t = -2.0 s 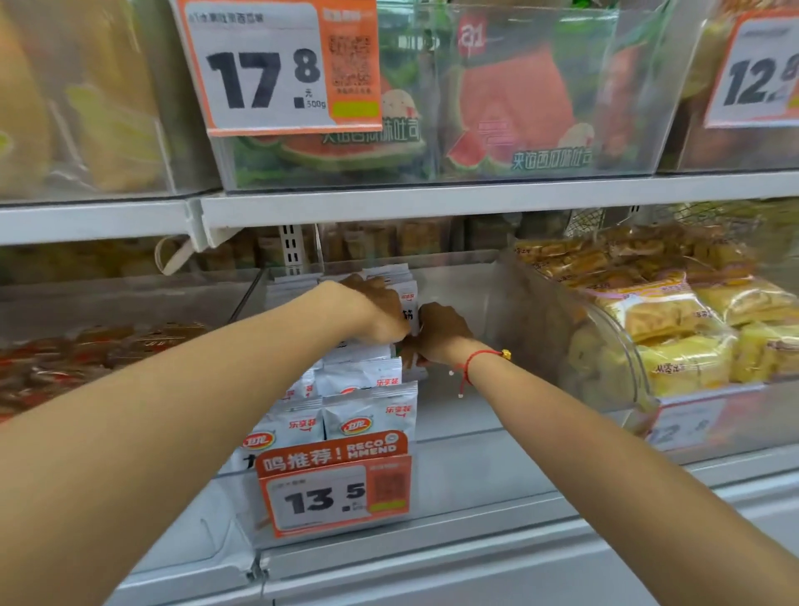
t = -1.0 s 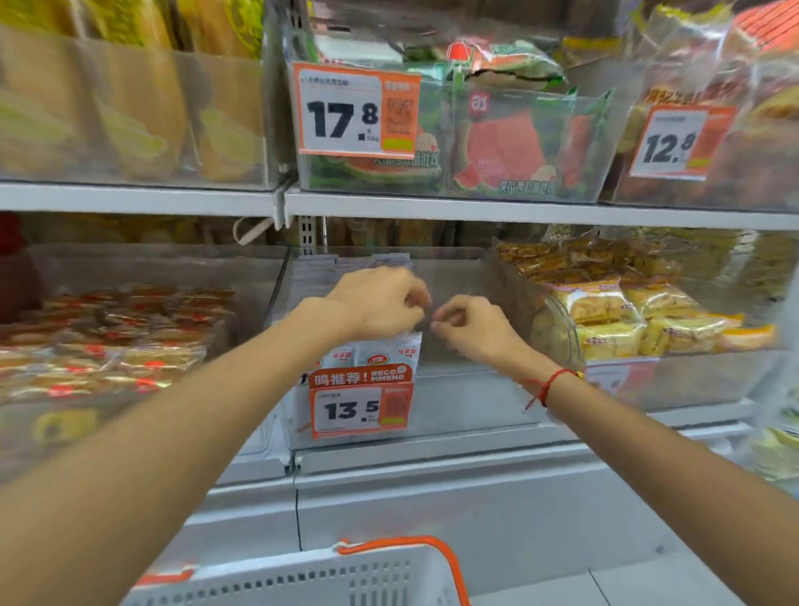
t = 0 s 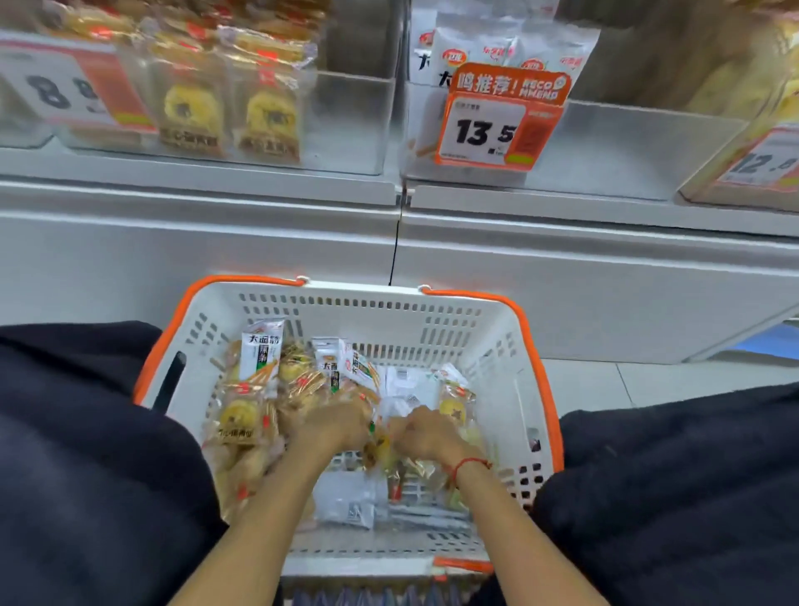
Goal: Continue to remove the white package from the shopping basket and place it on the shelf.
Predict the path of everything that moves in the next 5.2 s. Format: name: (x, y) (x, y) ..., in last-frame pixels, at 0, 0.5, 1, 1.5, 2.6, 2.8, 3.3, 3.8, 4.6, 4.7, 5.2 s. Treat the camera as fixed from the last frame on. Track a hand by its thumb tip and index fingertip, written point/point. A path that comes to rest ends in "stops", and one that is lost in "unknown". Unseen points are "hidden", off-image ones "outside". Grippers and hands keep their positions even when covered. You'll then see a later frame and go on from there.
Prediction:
white snack packet: hidden (405, 499) (396, 364) (417, 245) (560, 33) (539, 36) (534, 42) hidden hidden hidden hidden
left hand: (359, 439)/(355, 447) (387, 492)/(380, 497) (383, 330)/(367, 344) (407, 236)/(415, 236) outside outside/(525, 21) (550, 6)/(529, 26) outside/(543, 9) (366, 320)/(374, 324) (368, 370)/(375, 374) (335, 477)/(338, 465)
right hand: (401, 446)/(407, 455) (429, 499)/(431, 499) (404, 357)/(402, 375) (436, 236)/(429, 246) (566, 38)/(563, 43) (528, 62)/(536, 60) (515, 72)/(529, 88) (571, 38)/(566, 42) (418, 339)/(417, 350) (417, 380)/(415, 390) (371, 463)/(378, 450)

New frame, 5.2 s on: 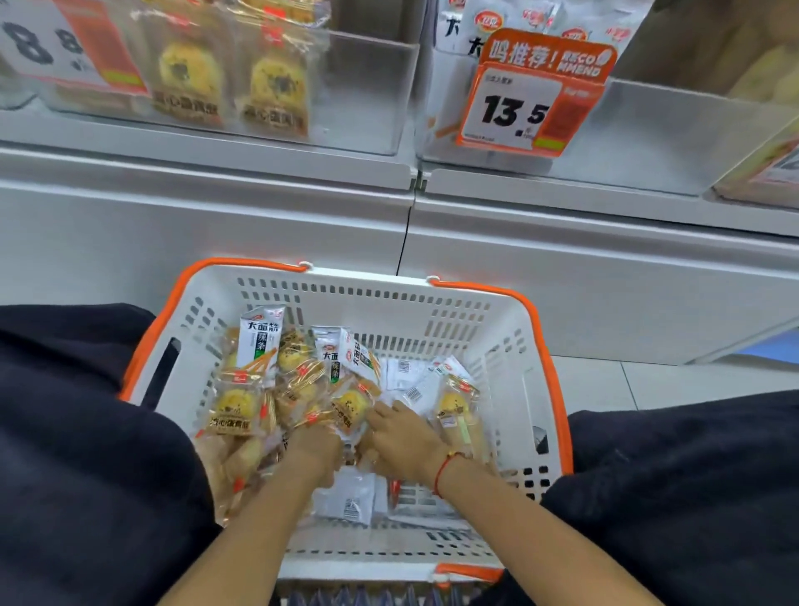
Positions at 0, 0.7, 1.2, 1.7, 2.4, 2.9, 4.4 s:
white snack packet: (343, 496) (345, 443) (359, 296) (378, 248) outside outside hidden
left hand: (333, 470)/(336, 458) (356, 420)/(353, 422) (358, 272)/(366, 300) (375, 261)/(387, 256) outside outside (422, 140)/(432, 150)
right hand: (372, 458)/(379, 444) (371, 431)/(374, 431) (366, 318)/(366, 297) (394, 259)/(390, 253) outside/(679, 19) (580, 16)/(579, 24) (468, 244)/(466, 243)

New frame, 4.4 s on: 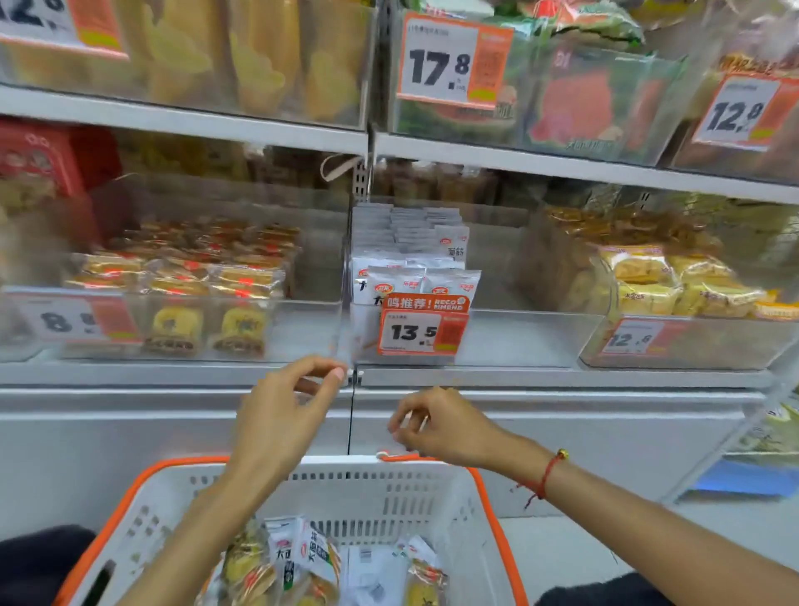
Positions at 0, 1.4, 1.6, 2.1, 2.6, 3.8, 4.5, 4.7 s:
white snack packet: hidden outside (335, 604) (341, 485) (407, 365) (460, 264) stops
left hand: (344, 365)/(351, 371) outside (315, 550)/outside (334, 482)/(346, 490) (378, 338)/(394, 337) (461, 246)/(447, 250) (467, 244)/(457, 250) (472, 231)/(463, 238)
right hand: (394, 431)/(391, 432) outside (356, 590)/(361, 570) (363, 519)/(359, 492) (414, 358)/(406, 357) (452, 271)/(463, 268) (455, 279)/(466, 277) (472, 263)/(475, 268)

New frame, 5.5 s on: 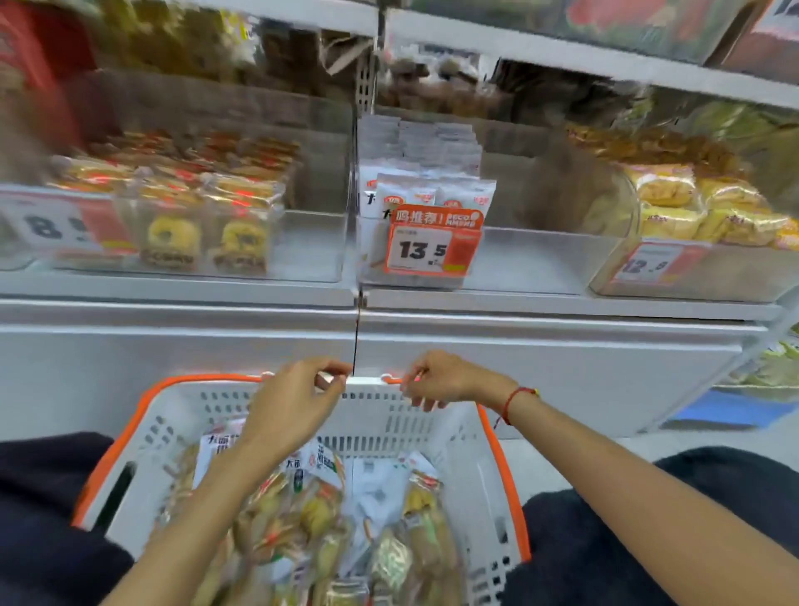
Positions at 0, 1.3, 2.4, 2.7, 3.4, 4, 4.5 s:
white snack packet: (361, 541) (358, 532) (397, 320) (448, 270) (497, 169) (479, 186) (480, 182)
left hand: (344, 373)/(355, 370) (349, 523)/(345, 525) (385, 317)/(395, 318) (411, 251)/(416, 262) (466, 176)/(460, 161) (491, 142)/(470, 170) (476, 177)/(469, 184)
right hand: (405, 385)/(404, 393) (384, 513)/(390, 496) (400, 309)/(400, 315) (433, 267)/(428, 264) (489, 187)/(489, 181) (450, 212)/(462, 215) (453, 222)/(464, 205)

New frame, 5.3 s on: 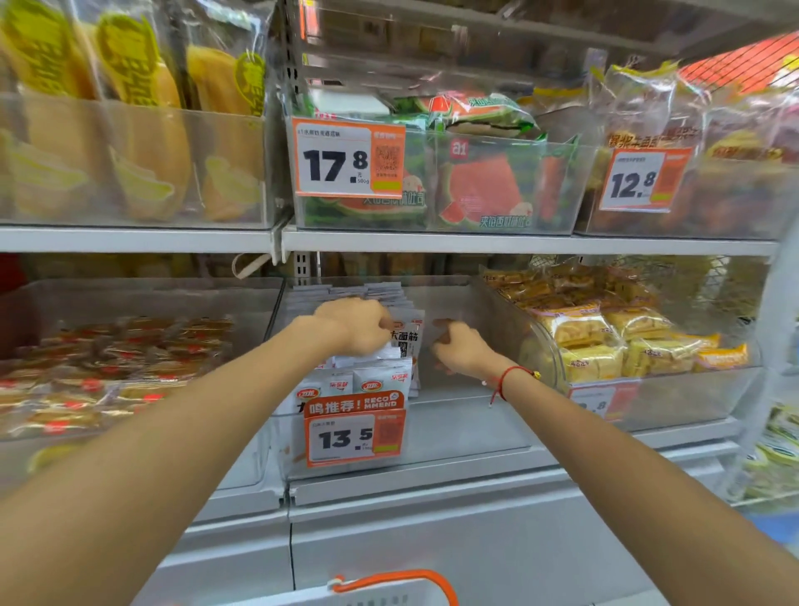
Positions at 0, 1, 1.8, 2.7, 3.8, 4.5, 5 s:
white snack packet: outside outside outside outside (330, 491) (411, 343) (399, 350)
left hand: (388, 329)/(394, 331) (407, 325)/(408, 336) (307, 455)/(322, 443) outside (303, 425)/(303, 414) (382, 347)/(373, 337) (383, 347)/(377, 332)
right hand: (433, 347)/(430, 327) (402, 357)/(406, 359) (370, 468)/(365, 473) outside (348, 459)/(343, 468) (418, 350)/(418, 345) (389, 370)/(400, 369)

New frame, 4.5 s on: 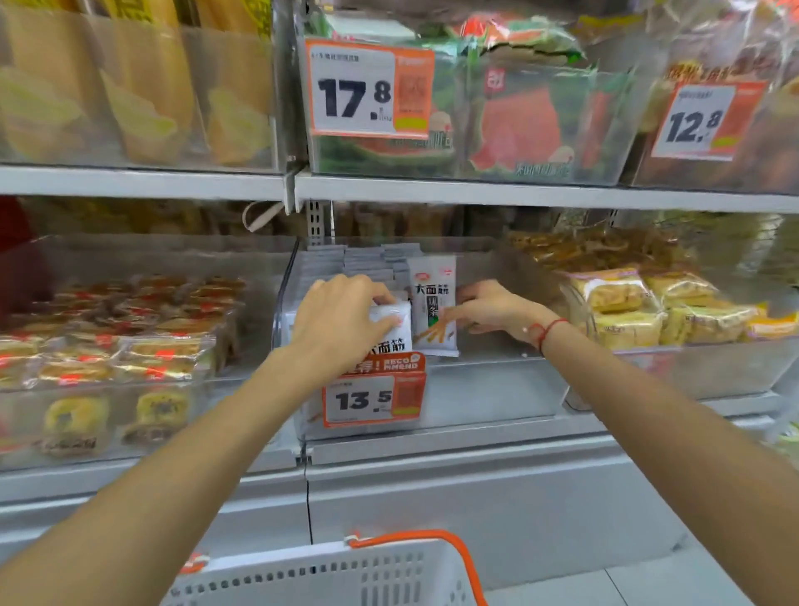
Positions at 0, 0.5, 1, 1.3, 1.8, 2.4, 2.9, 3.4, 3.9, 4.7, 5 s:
white snack packet: (433, 304) (418, 312) (422, 313) (422, 313) hidden hidden hidden hidden hidden hidden hidden
white snack packet: outside outside outside outside outside outside outside (288, 587) (386, 389) (428, 315) (425, 315)
left hand: (401, 308)/(392, 297) (403, 307)/(396, 292) (402, 313)/(400, 292) (386, 321)/(398, 289) (246, 507)/(256, 504) outside outside (291, 570)/(283, 592) (333, 361)/(348, 352) (401, 315)/(410, 286) (404, 314)/(410, 285)
right hand: (438, 313)/(438, 308) (406, 334)/(418, 333) (430, 326)/(437, 312) (430, 324)/(442, 319) (360, 544)/(358, 555) outside outside (324, 541)/(319, 538) (386, 385)/(370, 375) (413, 337)/(432, 328) (408, 334)/(413, 340)

